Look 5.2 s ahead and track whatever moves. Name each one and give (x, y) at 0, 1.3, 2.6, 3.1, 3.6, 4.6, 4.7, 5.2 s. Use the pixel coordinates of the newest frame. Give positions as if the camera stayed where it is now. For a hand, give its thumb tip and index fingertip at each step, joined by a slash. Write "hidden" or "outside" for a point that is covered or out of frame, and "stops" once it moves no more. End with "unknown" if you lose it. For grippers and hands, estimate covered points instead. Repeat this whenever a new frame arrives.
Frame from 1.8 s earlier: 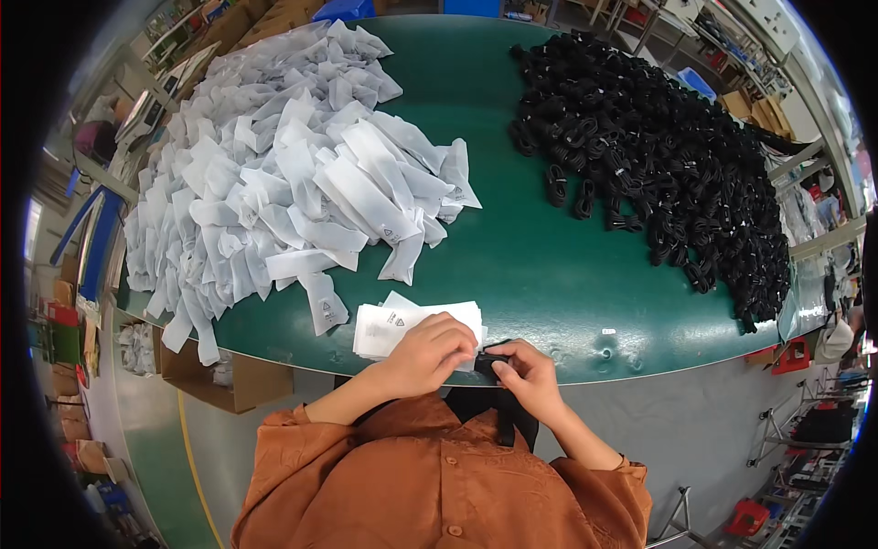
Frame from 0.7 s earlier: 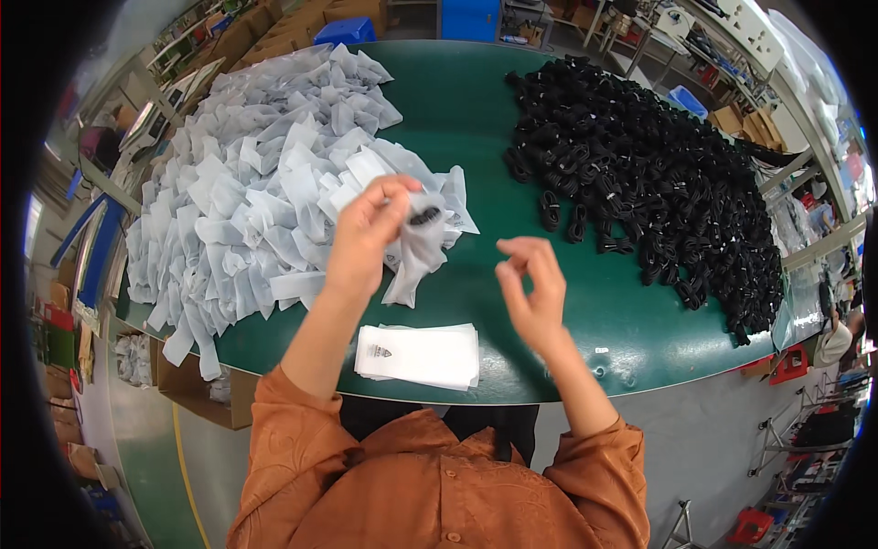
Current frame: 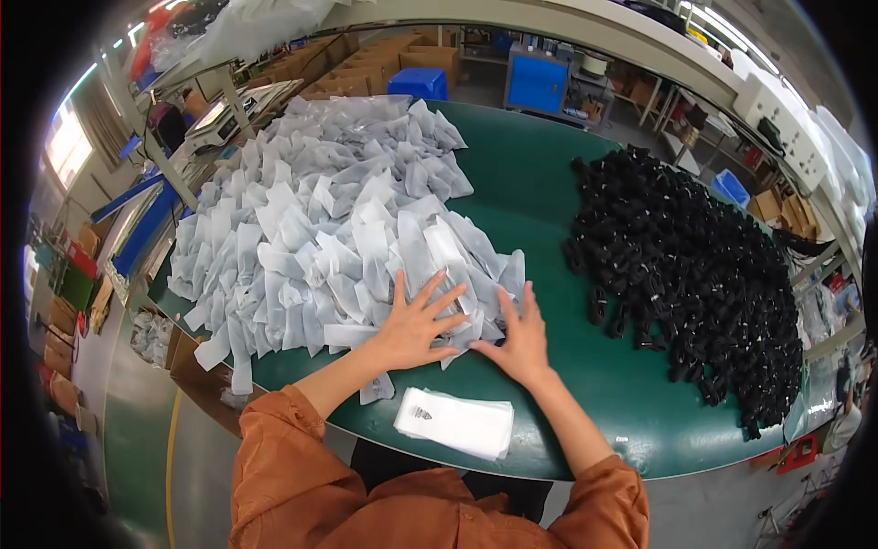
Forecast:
heap of filled white bags: (336, 240) (347, 212) (343, 239) stops
coiled black cable: hidden hidden (556, 384) (564, 407) (535, 421) (512, 448) (509, 448) hidden
translucent white bag: hidden hidden hidden (437, 414) (437, 414) (454, 413) (459, 422) (439, 300)
left hand: (450, 355)/(464, 320) (448, 270)/(442, 233) (489, 425)/(487, 422) (488, 425)/(486, 422) (489, 426)/(487, 424) (494, 441)/(493, 437) (497, 440)/(494, 436) (421, 288)/(426, 292)
right hand: (474, 344)/(503, 289) (552, 280)/(567, 257) (560, 400)/(570, 380) (554, 421)/(564, 396) (537, 428)/(548, 422) (507, 454)/(508, 442) (508, 455)/(517, 443) (572, 404)/(594, 392)

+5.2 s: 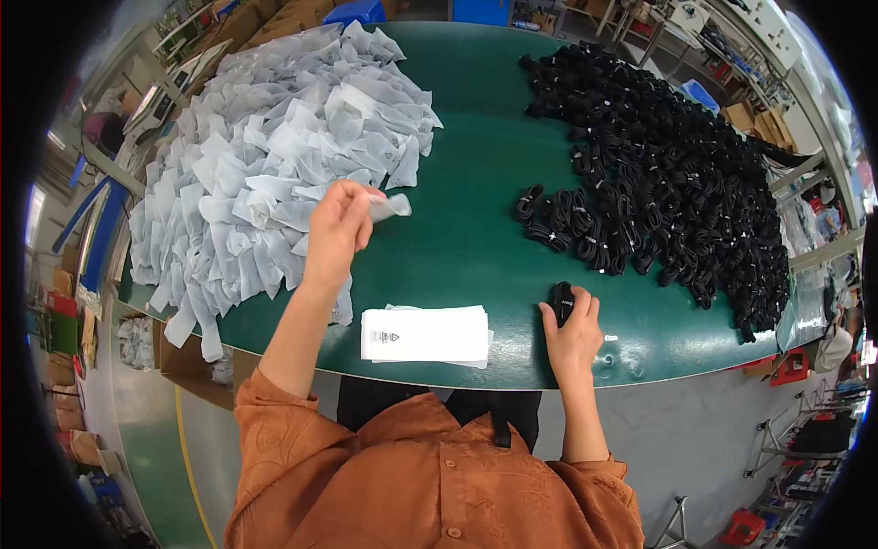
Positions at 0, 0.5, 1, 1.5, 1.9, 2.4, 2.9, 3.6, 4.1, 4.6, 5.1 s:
coiled black cable: (561, 302) (522, 332) (511, 335) (511, 345) (543, 341) (526, 336) (494, 344) (489, 337) hidden hidden hidden
translucent white bag: (424, 335) (424, 335) (415, 334) (416, 333) (416, 332) (416, 334) (416, 332) (456, 338) (362, 165) (377, 174) (377, 174)
coiled black cable: (547, 236) (547, 236) (547, 236) (547, 236) (547, 236) (547, 236) (547, 236) (547, 236) (549, 236) (512, 306) (491, 356)
left hand: (364, 197)/(372, 201) (466, 346)/(467, 330) (464, 336)/(460, 334) (460, 340)/(459, 334) (469, 343)/(465, 339) (463, 337)/(460, 335) (464, 337)/(463, 333) (474, 333)/(465, 330) (368, 220)/(363, 198) (467, 343)/(462, 337) (464, 348)/(461, 343)
right hand: (552, 305)/(574, 290) (529, 331)/(520, 314) (507, 347)/(511, 326) (512, 357)/(497, 344) (545, 352)/(549, 314) (543, 339)/(538, 310) (488, 356)/(499, 336) (489, 355)/(500, 341) (553, 254)/(561, 237) (519, 321)/(528, 307) (496, 367)/(496, 355)

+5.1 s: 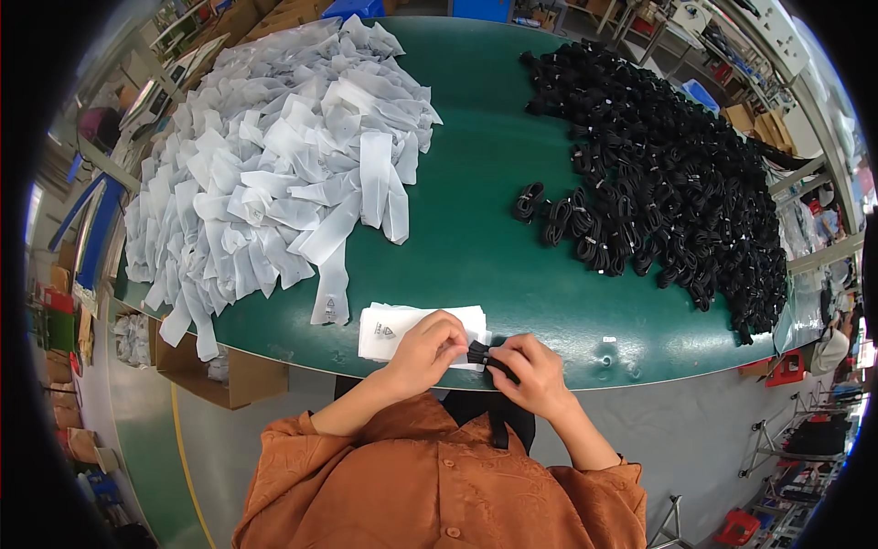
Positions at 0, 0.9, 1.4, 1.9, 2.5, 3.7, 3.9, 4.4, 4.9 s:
translucent white bag: (414, 334) (370, 235) stops
coiled black cable: (528, 200) (530, 199) (510, 279) (503, 345) (495, 358) hidden hidden hidden hidden
translucent white bag: hidden (415, 335) (415, 335) (411, 334) (428, 314) (391, 209) stops
coiled black cable: hidden hidden hidden hidden hidden (533, 302) (528, 325) (487, 356) (491, 358)
left hand: (462, 348)/(460, 344) (307, 162)/(318, 151) (472, 360)/(473, 344) (462, 342)/(459, 337) (469, 361)/(467, 359) (467, 353)/(467, 344) (470, 348)/(468, 345) (461, 345)/(459, 339) (468, 352)/(464, 347)
right hand: (495, 367)/(495, 356) (519, 213)/(523, 189) (511, 293)/(517, 267) (506, 360)/(511, 333) (490, 372)/(488, 351) (531, 310)/(547, 295) (531, 333)/(535, 318) (499, 369)/(500, 348) (486, 364)/(490, 354)

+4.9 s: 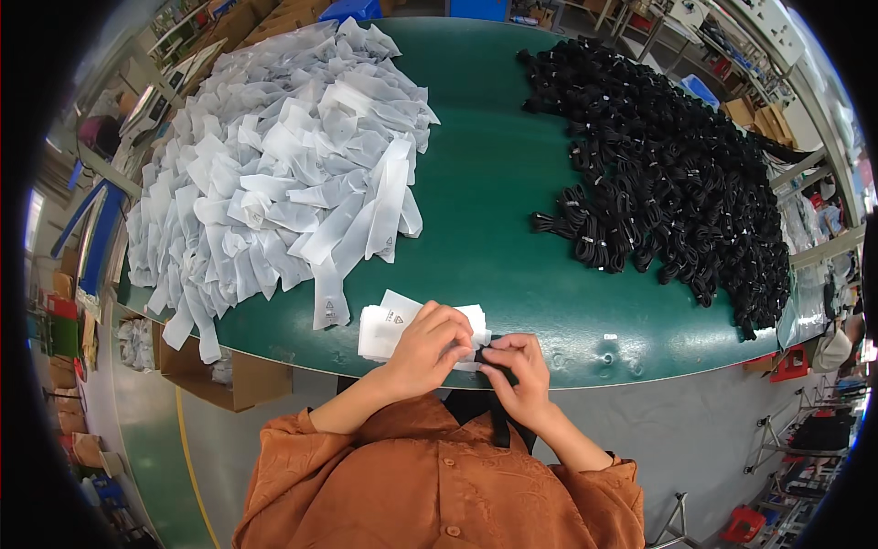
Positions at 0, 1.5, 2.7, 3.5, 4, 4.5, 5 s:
translucent white bag: (418, 321) (355, 205) stops
coiled black cable: (551, 225) (512, 337) (484, 344) hidden hidden hidden hidden
translucent white bag: hidden (410, 335) (461, 345) (327, 206) stops
coiled black cable: hidden hidden hidden (554, 278) (509, 344) (497, 368) (489, 337)
translucent white bag: hidden hidden hidden (422, 335) (411, 334) (427, 321) (457, 340)
left hand: (467, 351)/(463, 346) (465, 345)/(461, 340) (463, 331)/(456, 332) (402, 277)/(404, 257) (459, 344)/(458, 342) (468, 358)/(467, 354) (468, 331)/(463, 331)
right hand: (485, 363)/(489, 353) (517, 358)/(524, 332) (492, 360)/(508, 339) (557, 289)/(566, 272) (507, 355)/(512, 333) (500, 361)/(496, 360) (488, 357)/(512, 336)

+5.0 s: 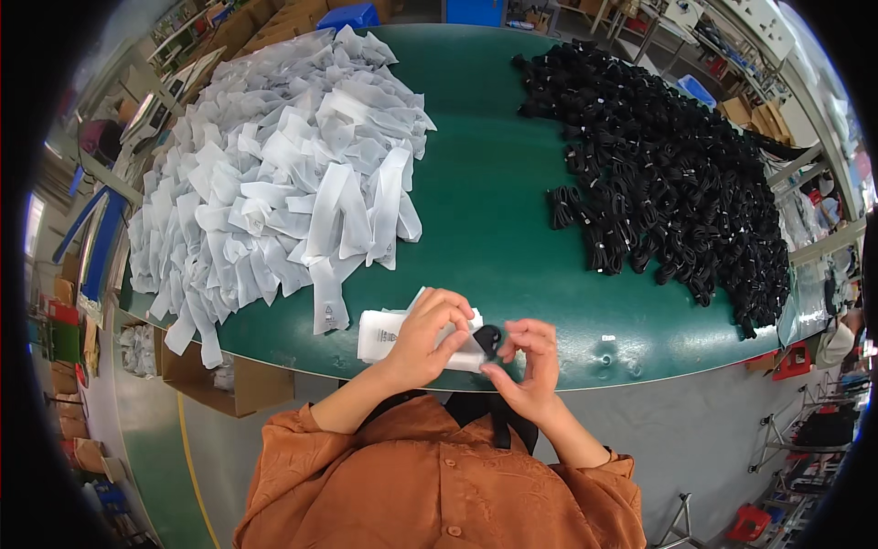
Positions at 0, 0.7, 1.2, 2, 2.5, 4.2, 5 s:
translucent white bag: (456, 343) (385, 227) (360, 187) (360, 187) (360, 187) (360, 187) hidden
coiled black cable: (560, 207) (545, 251) (540, 281) (494, 358) (497, 356) hidden hidden
translucent white bag: hidden (415, 339) (415, 339) (411, 338) (417, 324) (392, 233) (392, 233)
coiled black cable: hidden hidden hidden hidden hidden (498, 355) (483, 374)
left hand: (466, 334)/(460, 333) (372, 201)/(384, 198) (455, 348)/(456, 331) (459, 346)/(458, 342) (469, 360)/(467, 355) (459, 344)/(456, 340) (461, 352)/(459, 346)
right hand: (487, 360)/(509, 338) (544, 255)/(539, 243) (545, 295)/(546, 271) (499, 369)/(489, 346) (494, 365)/(501, 351) (511, 359)/(502, 350) (487, 383)/(486, 358)

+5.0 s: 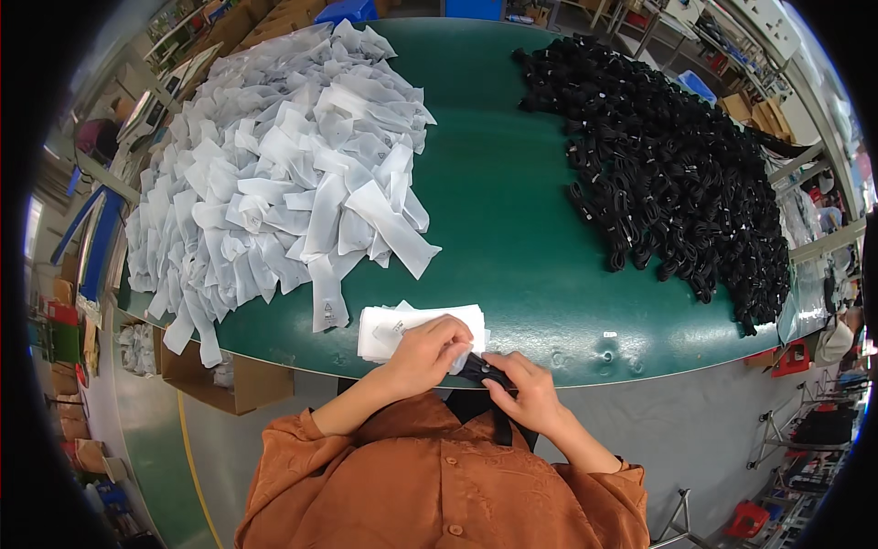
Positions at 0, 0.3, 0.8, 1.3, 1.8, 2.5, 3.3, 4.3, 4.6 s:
coiled black cable: (484, 371) (476, 371) (517, 324) (507, 334) (491, 361) (486, 366) (481, 356) hidden hidden
translucent white bag: (418, 334) (412, 315) (416, 309) (416, 310) (421, 309) (437, 307) (444, 345) (471, 330) (347, 176)
left hand: (462, 349)/(460, 343) (455, 344)/(455, 341) (459, 337)/(457, 334) (461, 335)/(458, 332) (463, 339)/(461, 336) (467, 354)/(464, 352) (462, 338)/(457, 337) (455, 305)/(453, 309) (331, 212)/(326, 190)
right hand: (488, 380)/(488, 355) (488, 381)/(483, 357) (520, 341)/(513, 320) (506, 347)/(511, 324) (496, 368)/(493, 353) (498, 357)/(494, 360) (491, 376)/(483, 368) (474, 352)/(490, 322) (609, 253)/(629, 243)

